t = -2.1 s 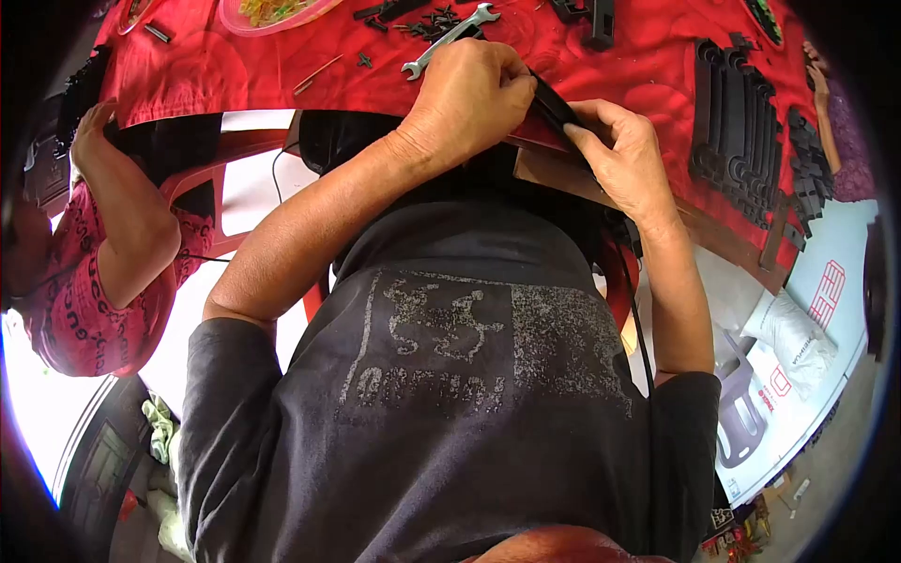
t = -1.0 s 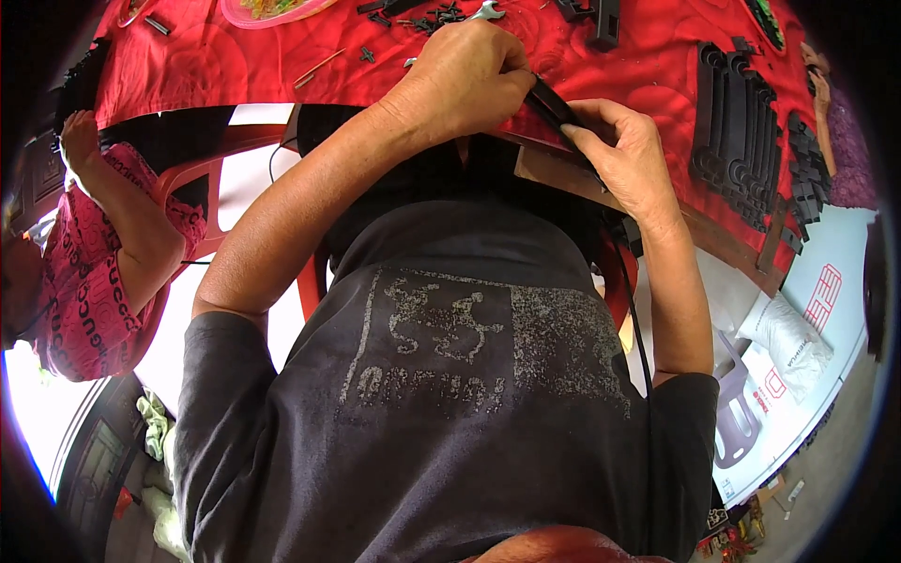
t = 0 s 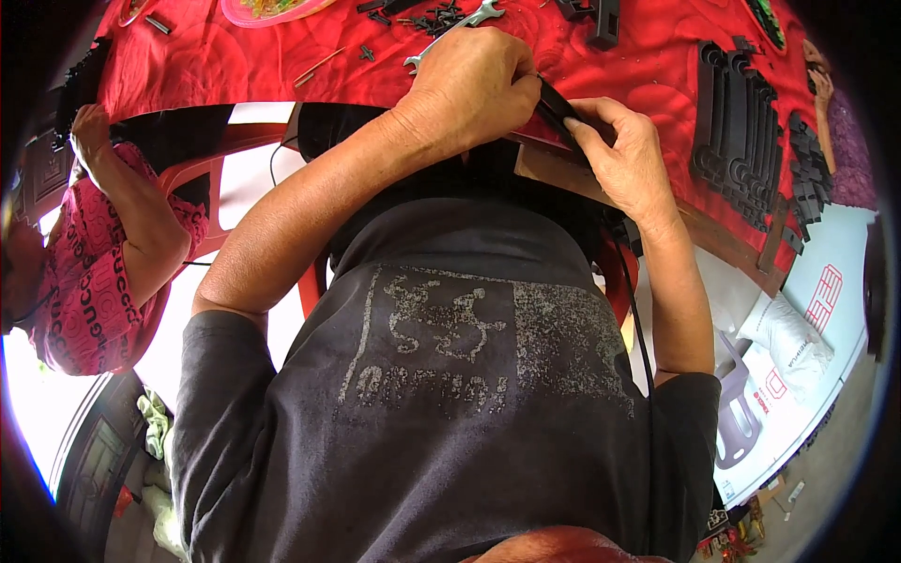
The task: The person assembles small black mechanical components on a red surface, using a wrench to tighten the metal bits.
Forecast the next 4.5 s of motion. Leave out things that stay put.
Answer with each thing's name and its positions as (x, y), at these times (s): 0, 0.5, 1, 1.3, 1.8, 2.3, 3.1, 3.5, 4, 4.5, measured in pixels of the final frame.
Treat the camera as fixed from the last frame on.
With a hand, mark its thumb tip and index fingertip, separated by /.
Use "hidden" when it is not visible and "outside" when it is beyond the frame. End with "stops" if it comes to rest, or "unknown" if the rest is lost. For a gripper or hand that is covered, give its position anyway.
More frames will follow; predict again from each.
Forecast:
left hand: (530, 81)/(515, 74) (536, 91)/(519, 89) (533, 95)/(514, 92) (533, 91)/(515, 86) (530, 90)/(512, 88) (529, 92)/(510, 90) (526, 85)/(500, 85) (532, 88)/(507, 91) (522, 87)/(504, 83) (534, 87)/(506, 93)

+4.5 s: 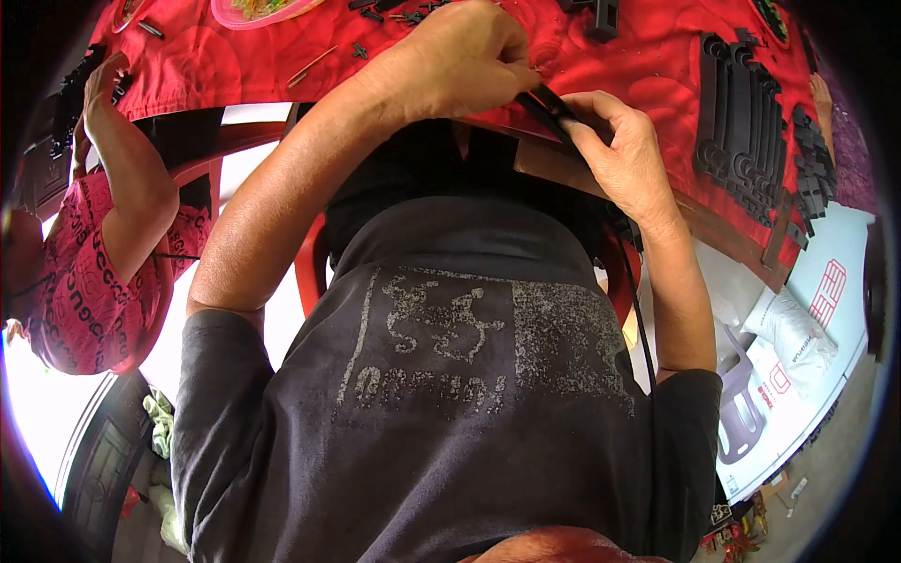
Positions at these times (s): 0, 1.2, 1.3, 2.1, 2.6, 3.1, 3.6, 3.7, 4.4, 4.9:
right hand: (567, 122)/(558, 103) (565, 121)/(559, 102) (566, 121)/(560, 102) (569, 125)/(561, 108) (569, 123)/(563, 106) (567, 122)/(560, 106) (564, 117)/(559, 102) (563, 114)/(558, 100) (587, 114)/(586, 95) (561, 141)/(567, 112)

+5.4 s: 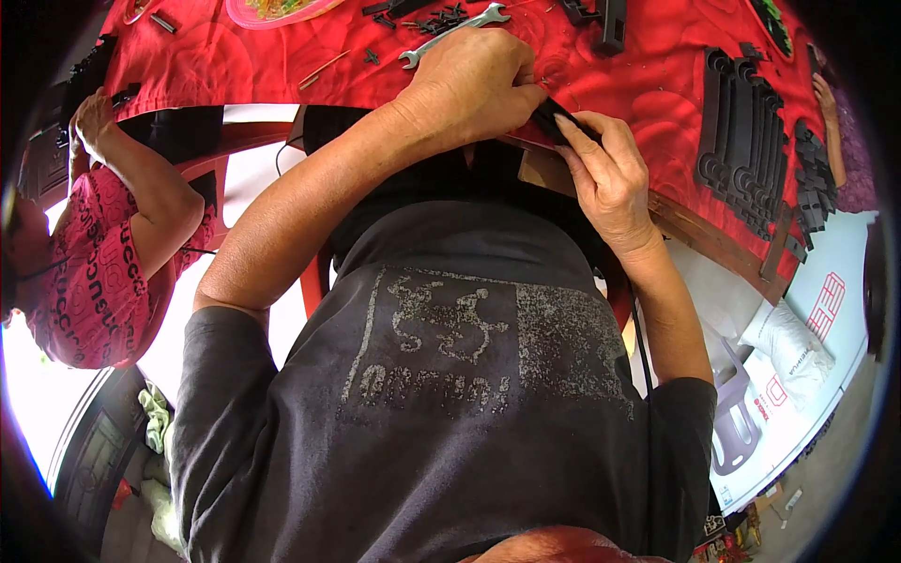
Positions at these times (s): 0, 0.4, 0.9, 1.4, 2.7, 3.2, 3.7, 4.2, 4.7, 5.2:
left hand: (536, 91)/(511, 83) (534, 91)/(510, 84) (527, 89)/(509, 87) (517, 72)/(485, 71) (526, 82)/(490, 81) (528, 84)/(494, 82) (531, 86)/(499, 83) stops

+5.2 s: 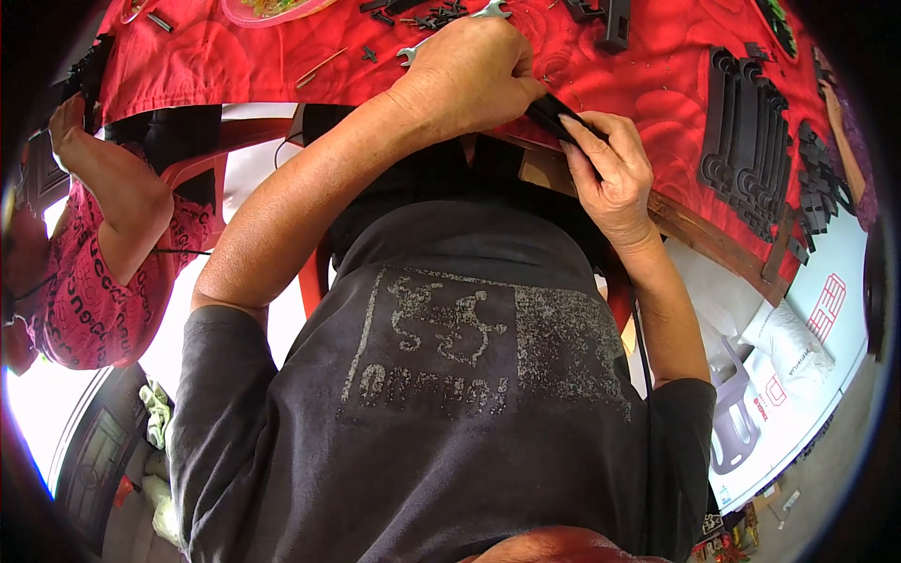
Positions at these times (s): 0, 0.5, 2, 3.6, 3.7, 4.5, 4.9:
long black plastic channel piece: (550, 114) (550, 114) (550, 115) (538, 108) (537, 109) (523, 95) (525, 98)
left hand: (533, 88)/(502, 84) (526, 89)/(503, 83) (527, 93)/(512, 88) (524, 96)/(509, 87) (523, 98)/(511, 87) (478, 82)/(477, 71) (473, 75)/(477, 56)

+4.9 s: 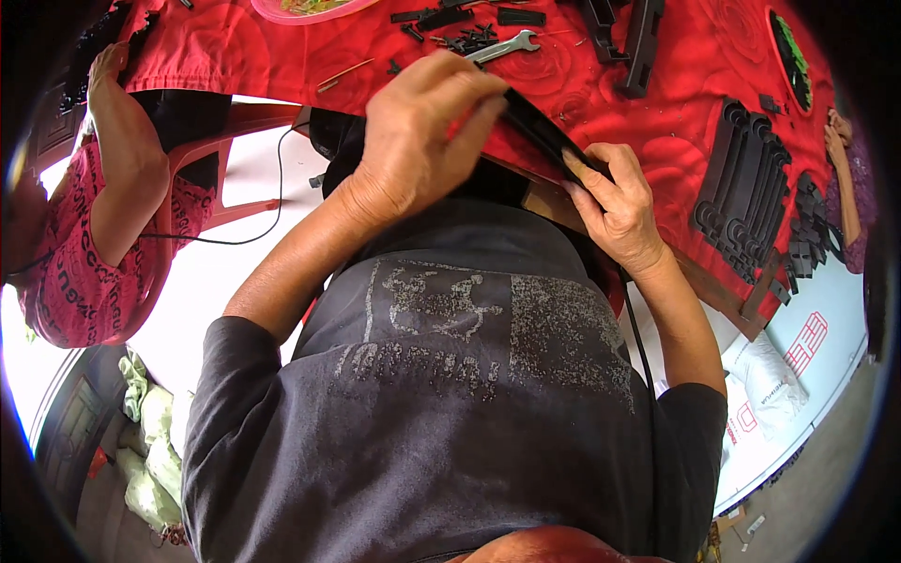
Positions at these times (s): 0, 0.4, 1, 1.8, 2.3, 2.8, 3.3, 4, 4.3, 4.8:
left hand: (494, 107)/(501, 89) (526, 151)/(538, 137) (494, 98)/(499, 69) (490, 99)/(488, 72) (494, 98)/(492, 83) (493, 97)/(493, 84) (492, 97)/(493, 82) (489, 93)/(495, 78) (492, 98)/(498, 80) (535, 133)/(531, 111)

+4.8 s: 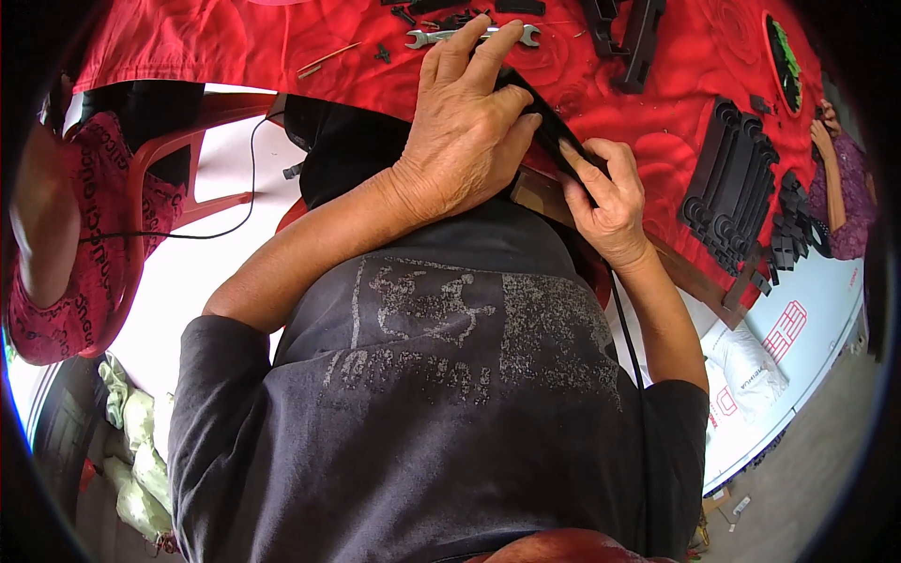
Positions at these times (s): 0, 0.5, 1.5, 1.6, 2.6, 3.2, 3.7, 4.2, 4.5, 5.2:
left hand: (530, 125)/(527, 102) (530, 135)/(533, 108) (527, 132)/(529, 103) (526, 131)/(529, 103) (528, 134)/(527, 102) (525, 130)/(525, 98) (520, 109)/(516, 102) (520, 106)/(509, 97) (520, 104)/(508, 94) (521, 123)/(521, 106)

